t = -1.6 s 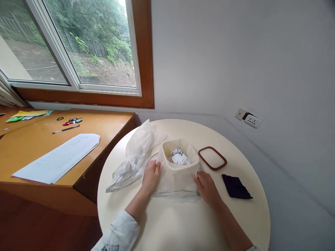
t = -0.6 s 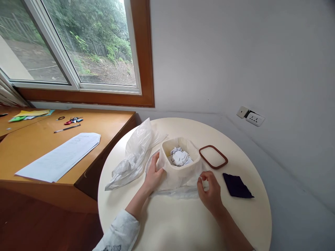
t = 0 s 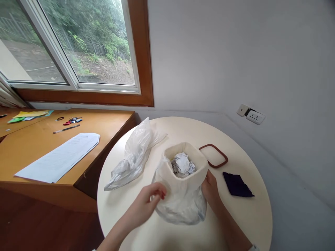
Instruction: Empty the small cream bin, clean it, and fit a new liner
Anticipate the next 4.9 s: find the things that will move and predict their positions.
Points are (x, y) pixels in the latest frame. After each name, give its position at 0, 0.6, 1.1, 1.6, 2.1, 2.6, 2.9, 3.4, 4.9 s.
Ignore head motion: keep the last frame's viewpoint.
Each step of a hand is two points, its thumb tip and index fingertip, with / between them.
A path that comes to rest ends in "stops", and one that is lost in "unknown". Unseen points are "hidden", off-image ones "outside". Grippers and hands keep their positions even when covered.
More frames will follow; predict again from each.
translucent white bin liner: (181, 201) (180, 201) (179, 201) (178, 199) (178, 201) (180, 201) (179, 197) (174, 198) (180, 204)
left hand: (160, 195)/(167, 198) (162, 163)/(166, 165) (162, 165)/(163, 169) (163, 171)/(163, 175) (165, 182)/(165, 187) (169, 186)/(166, 161) (173, 188)/(173, 166) (159, 162)/(162, 162) (175, 177)/(166, 149)
right hand: (200, 173)/(197, 166) (196, 177)/(195, 173) (196, 178)/(193, 173) (196, 178)/(193, 172) (198, 179)/(195, 179) (197, 180)/(199, 183) (196, 177)/(198, 182) (196, 176)/(194, 173) (199, 179)/(204, 157)

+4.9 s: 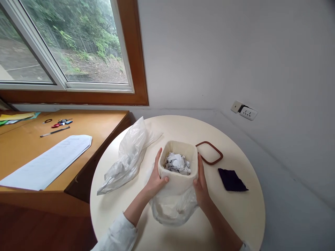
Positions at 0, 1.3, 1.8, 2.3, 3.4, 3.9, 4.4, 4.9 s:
brown bin rim ring: (209, 153) (209, 153) (209, 153) (209, 153) (206, 153) (206, 143) (206, 140) (202, 141)
right hand: (193, 178)/(199, 156) (182, 181)/(188, 161) (183, 180)/(189, 161) (184, 180)/(189, 161) (201, 159)/(198, 155) (205, 155)/(204, 152) (203, 156)/(202, 151) (207, 156)/(206, 152)

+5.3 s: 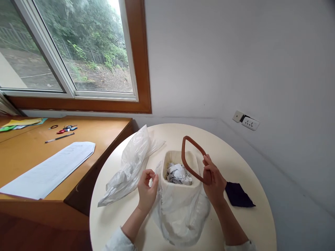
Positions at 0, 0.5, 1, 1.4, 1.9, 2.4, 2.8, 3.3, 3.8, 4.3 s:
brown bin rim ring: (196, 160) (187, 170) (185, 168) (184, 169) (183, 167) stops
left hand: (157, 175)/(154, 174) (160, 186)/(158, 168) (169, 190)/(166, 168) (169, 191)/(166, 167) (170, 191)/(164, 164) (169, 182)/(164, 160) (166, 181)/(163, 161) (168, 182)/(165, 161) (167, 181)/(165, 162) (165, 179)/(165, 163)
right hand: (205, 171)/(203, 169) (201, 171)/(198, 164) (201, 169)/(196, 160) (199, 172)/(199, 159) (204, 175)/(201, 159) (204, 177)/(198, 159) (204, 177)/(196, 161) (204, 174)/(195, 162) (204, 173)/(194, 164) (204, 172)/(193, 166)

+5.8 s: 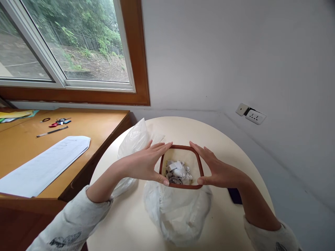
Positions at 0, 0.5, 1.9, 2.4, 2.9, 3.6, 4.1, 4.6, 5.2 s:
small cream bin: (181, 174) (181, 174) (180, 172) (180, 174) (177, 174) (174, 171) (168, 152) (164, 140) (164, 141)
translucent white bin liner: (178, 214) (178, 214) (178, 211) (182, 209) (174, 204) (176, 198) (171, 171) (167, 155) (169, 158)
brown bin rim ring: (181, 167) (181, 167) (181, 168) (181, 165) (176, 164) (176, 164) (168, 145) (164, 133) (164, 132)
left hand: (168, 184)/(174, 142) (167, 186)/(174, 144) (167, 187)/(172, 148) (174, 187)/(169, 152) (153, 170)/(161, 162) (173, 217)/(178, 207) (177, 179)/(182, 175) (174, 162)/(177, 156) (162, 176)/(167, 175)

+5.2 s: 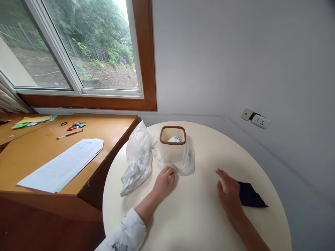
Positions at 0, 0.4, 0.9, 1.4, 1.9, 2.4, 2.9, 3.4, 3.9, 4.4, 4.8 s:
dark purple cloth: (250, 195) (240, 199) (173, 194) (165, 180) (169, 181) stops
left hand: (173, 175)/(177, 175) (156, 170)/(160, 170) (156, 170)/(159, 171) (155, 172)/(158, 171) (163, 207)/(165, 210) (186, 239)/(192, 210) (189, 243)/(191, 207) (188, 243)/(191, 207) unknown
right hand: (220, 182)/(215, 171) (231, 206)/(230, 194) (167, 211)/(162, 195) (160, 192)/(157, 180) (205, 208)/(208, 218) (210, 226)/(203, 208) (207, 229)/(199, 204) (207, 228)/(199, 204) unknown

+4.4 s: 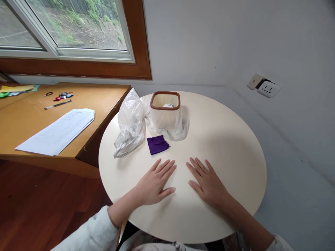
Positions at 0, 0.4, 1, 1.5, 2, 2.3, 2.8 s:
right hand: (192, 181)/(187, 164) (192, 181)/(187, 165) (192, 181)/(186, 164) (196, 177)/(189, 168) (194, 170)/(189, 170) (176, 138)/(170, 135) (169, 112)/(170, 111)

